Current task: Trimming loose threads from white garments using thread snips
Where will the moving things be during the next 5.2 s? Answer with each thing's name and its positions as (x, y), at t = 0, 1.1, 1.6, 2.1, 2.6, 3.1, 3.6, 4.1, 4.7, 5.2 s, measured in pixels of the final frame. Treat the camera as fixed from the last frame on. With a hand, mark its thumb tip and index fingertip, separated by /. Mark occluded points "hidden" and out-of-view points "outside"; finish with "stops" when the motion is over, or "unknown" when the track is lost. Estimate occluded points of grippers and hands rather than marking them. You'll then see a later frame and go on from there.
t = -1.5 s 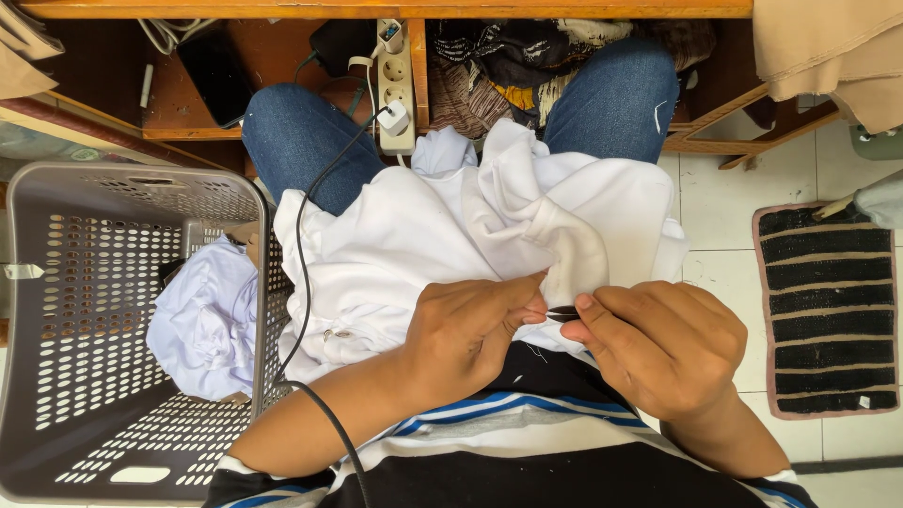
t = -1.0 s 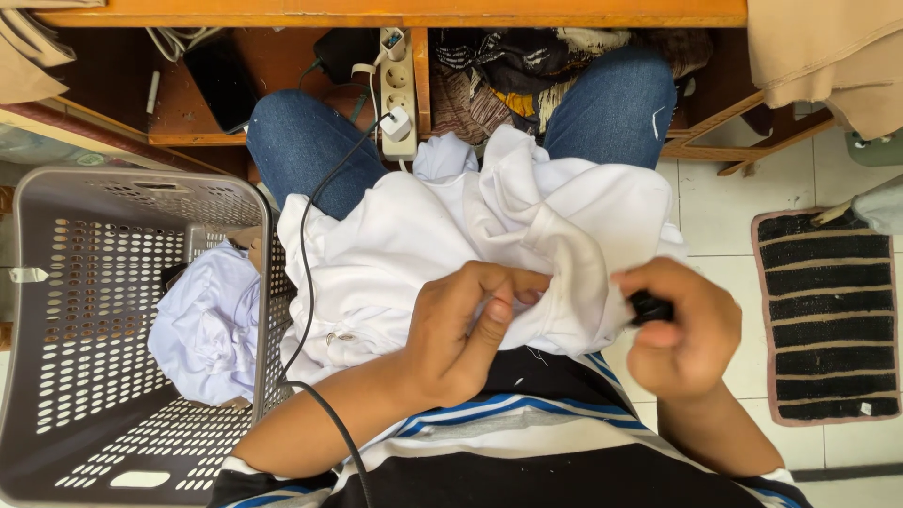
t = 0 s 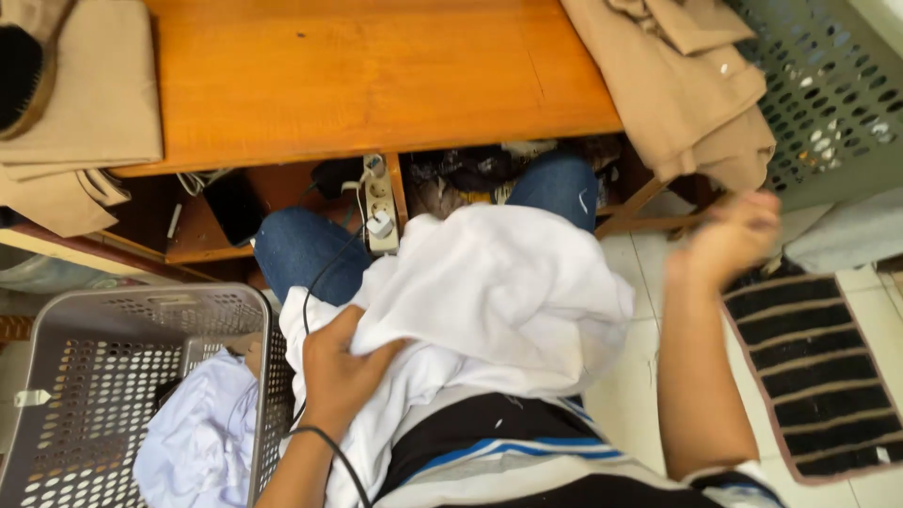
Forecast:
white garment: (473, 296) (452, 299) (473, 299) (471, 297) (469, 304) (451, 289) (457, 294) (477, 274) (490, 292) (484, 304)
black thread snips: (751, 223) (588, 271) (628, 240) (667, 209) (567, 111) (557, 96) stops
left hand: (414, 340)/(376, 345) (369, 315)/(365, 363) (370, 305)/(369, 350) (360, 308)/(348, 356) (360, 307)/(349, 353) (363, 304)/(359, 342) (353, 298)/(358, 337) (470, 341)/(441, 269) (503, 373)/(508, 334) (552, 434)/(519, 431)
right hand: (726, 206)/(729, 203) (591, 237)/(584, 242) (624, 284)/(614, 310) (636, 199)/(662, 215) (553, 117)/(576, 111) (525, 289)/(494, 265) (527, 251)/(511, 255) (514, 317)/(466, 317) (617, 285)/(634, 275) (638, 283)/(643, 270)

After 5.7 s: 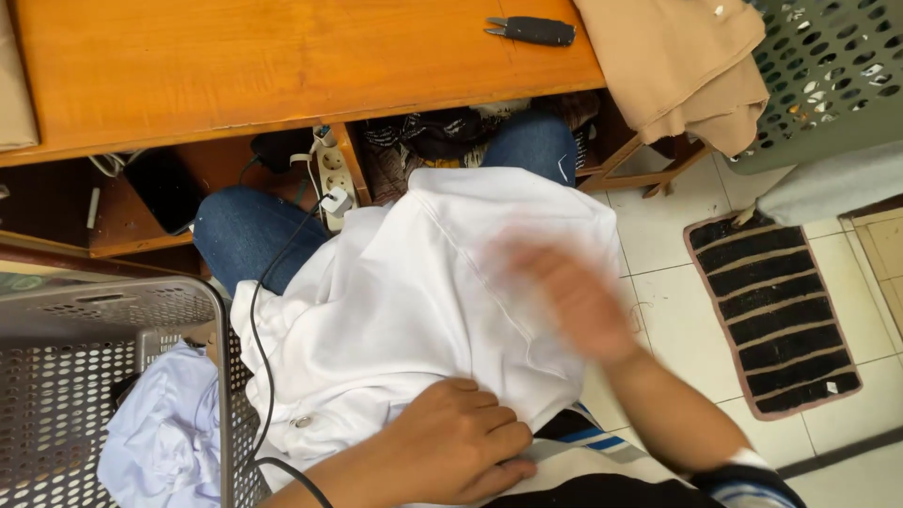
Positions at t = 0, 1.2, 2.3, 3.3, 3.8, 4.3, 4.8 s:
white garment: (423, 303) (425, 308) (408, 313) (426, 306) (419, 306) (428, 321) (430, 339)
left hand: (538, 474)/(499, 459) (490, 500)/(499, 495) outside/(487, 495) outside/(477, 495) (546, 324)/(512, 301) (482, 349)/(505, 316) (415, 426)/(414, 375)
right hand: (582, 233)/(577, 278) (620, 212)/(627, 180) (477, 336)/(452, 280) (598, 205)/(588, 201) (602, 315)/(570, 315) (610, 311)/(642, 290) (517, 291)/(500, 288)

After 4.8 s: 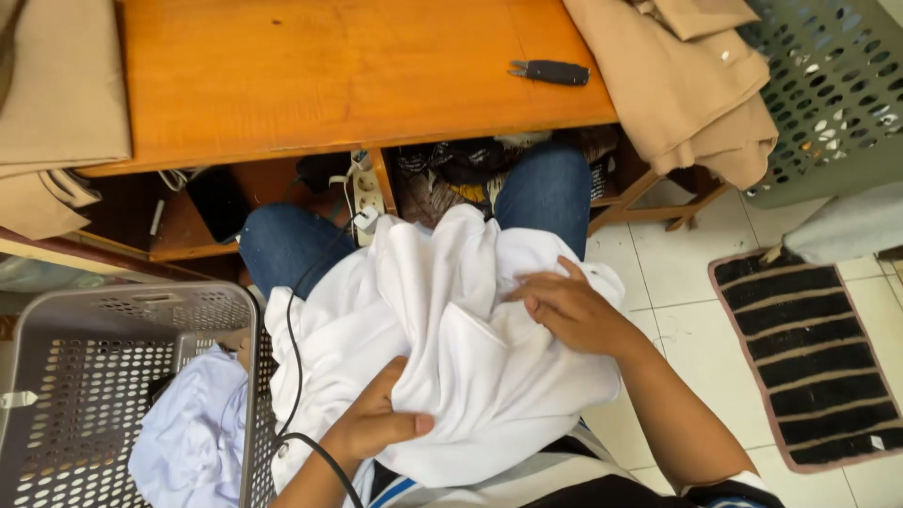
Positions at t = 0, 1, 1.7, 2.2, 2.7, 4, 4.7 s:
white garment: (444, 339) (422, 320) (423, 313) (445, 344) (458, 334) (445, 330) (446, 326)
left hand: (425, 417)/(428, 372) (496, 378)/(509, 365) (488, 374)/(495, 370) (380, 349)/(359, 360) (437, 267)/(428, 213) (402, 271)/(450, 252) (400, 282)/(451, 256)
right hand: (527, 299)/(512, 297) (574, 330)/(559, 335) (590, 311)/(574, 319) (575, 268)/(567, 266) (609, 287)/(600, 309) (524, 328)/(523, 334) (522, 318)/(522, 315)

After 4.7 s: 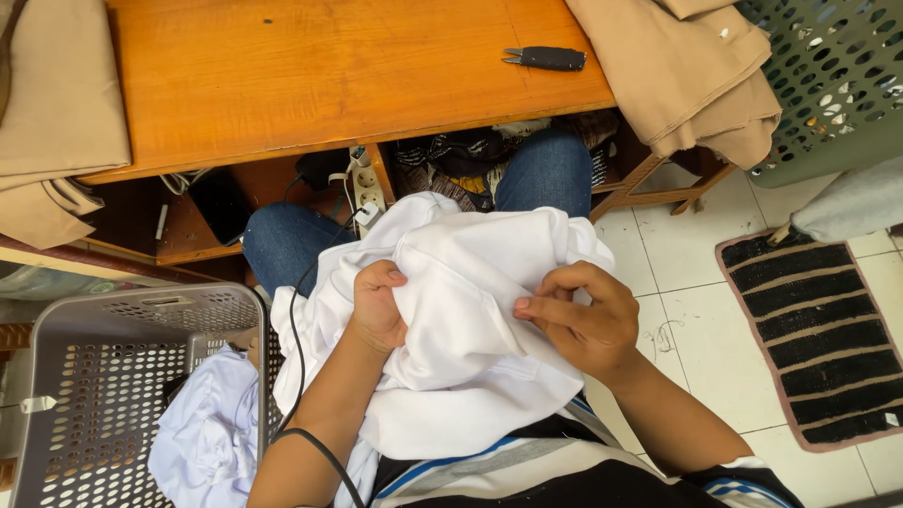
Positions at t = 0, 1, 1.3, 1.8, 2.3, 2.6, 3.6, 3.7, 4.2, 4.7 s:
white garment: (444, 317) (428, 325) (432, 330) (451, 325) (434, 329) (425, 307) (403, 325) (403, 326) (402, 314) (408, 331)
left hand: (398, 277)/(449, 248) (427, 428)/(447, 424) (389, 422)/(397, 423) (448, 434)/(456, 398) (521, 489)/(518, 464) (583, 454)/(542, 433) (486, 302)/(498, 290) (487, 307)/(507, 297) (435, 332)/(462, 277) (470, 340)/(486, 296)
right hand: (519, 306)/(518, 303) (532, 299)/(520, 306) (573, 279)/(552, 288) (713, 280)/(703, 279) (627, 338)/(587, 267) (474, 226)/(476, 180) (505, 352)/(509, 366) (506, 359)/(506, 371) (482, 367)/(490, 360) (506, 349)/(524, 327)

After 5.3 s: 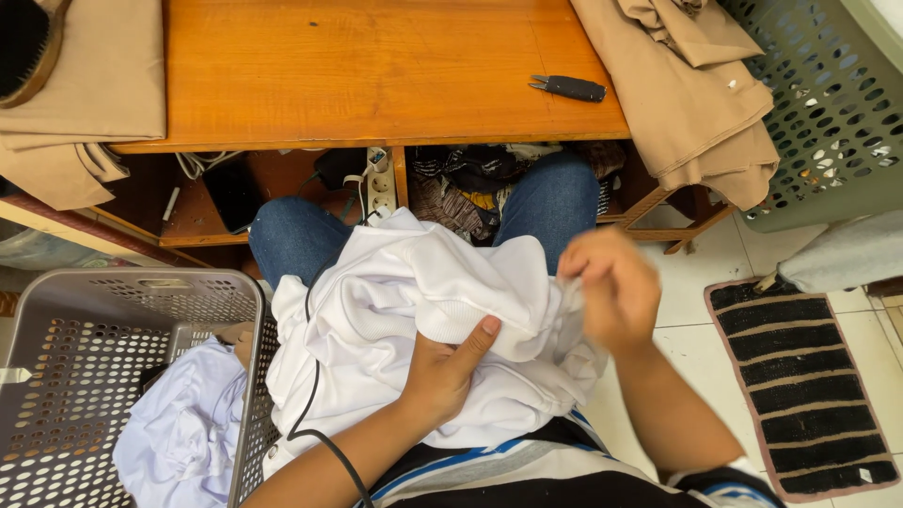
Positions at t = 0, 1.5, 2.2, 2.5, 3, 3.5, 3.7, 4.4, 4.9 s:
white garment: (423, 317) (442, 314) (452, 315) stops
black thread snips: (570, 87) (616, 359) (600, 368) (598, 360) (582, 356) (581, 351) (578, 351) (577, 350) (609, 352)
left hand: (492, 323)/(489, 285) (566, 359)/(536, 279) (554, 369)/(528, 293) (551, 364)/(530, 294) (544, 368)/(526, 308) (552, 362)/(531, 301) (549, 361)/(523, 293) (549, 362)/(527, 296) (543, 357)/(519, 297)
right hand: (584, 256)/(570, 267) (607, 369)/(604, 343) (593, 377)/(592, 350) (590, 368)/(589, 341) (582, 365)/(584, 344) (584, 360)/(590, 341) (583, 360)/(587, 344) (582, 358)/(589, 345) (598, 360)/(597, 332)

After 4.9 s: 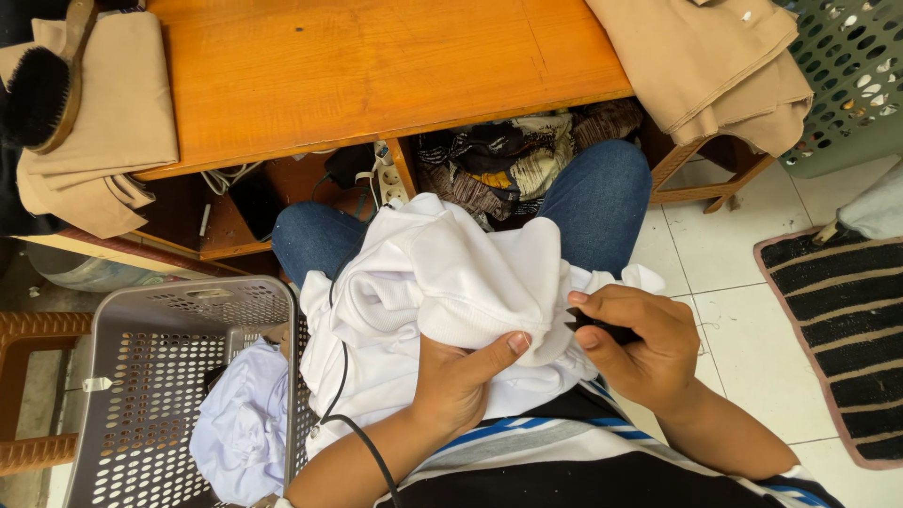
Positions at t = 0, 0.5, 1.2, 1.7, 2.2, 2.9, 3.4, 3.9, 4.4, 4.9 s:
black thread snips: (600, 326) (548, 332) (547, 333) (546, 334) (608, 326) (647, 303) (577, 334) (615, 279) (608, 268) (605, 279)
left hand: (525, 337)/(502, 278) (521, 339)/(512, 313) (519, 337)/(515, 317) (522, 340)/(514, 325) (517, 337)/(503, 307) (478, 311)/(485, 299) (522, 328)/(483, 359) (517, 307)/(527, 304) (513, 319)/(530, 304) (527, 326)/(529, 318)
right hand: (583, 335)/(583, 307) (548, 343)/(554, 319) (545, 342)/(552, 318) (544, 339)/(550, 318) (590, 357)/(582, 300) (614, 293)/(601, 291) (558, 311)/(550, 302) (582, 274)/(570, 270) (584, 258)/(571, 257) (576, 275)/(569, 264)

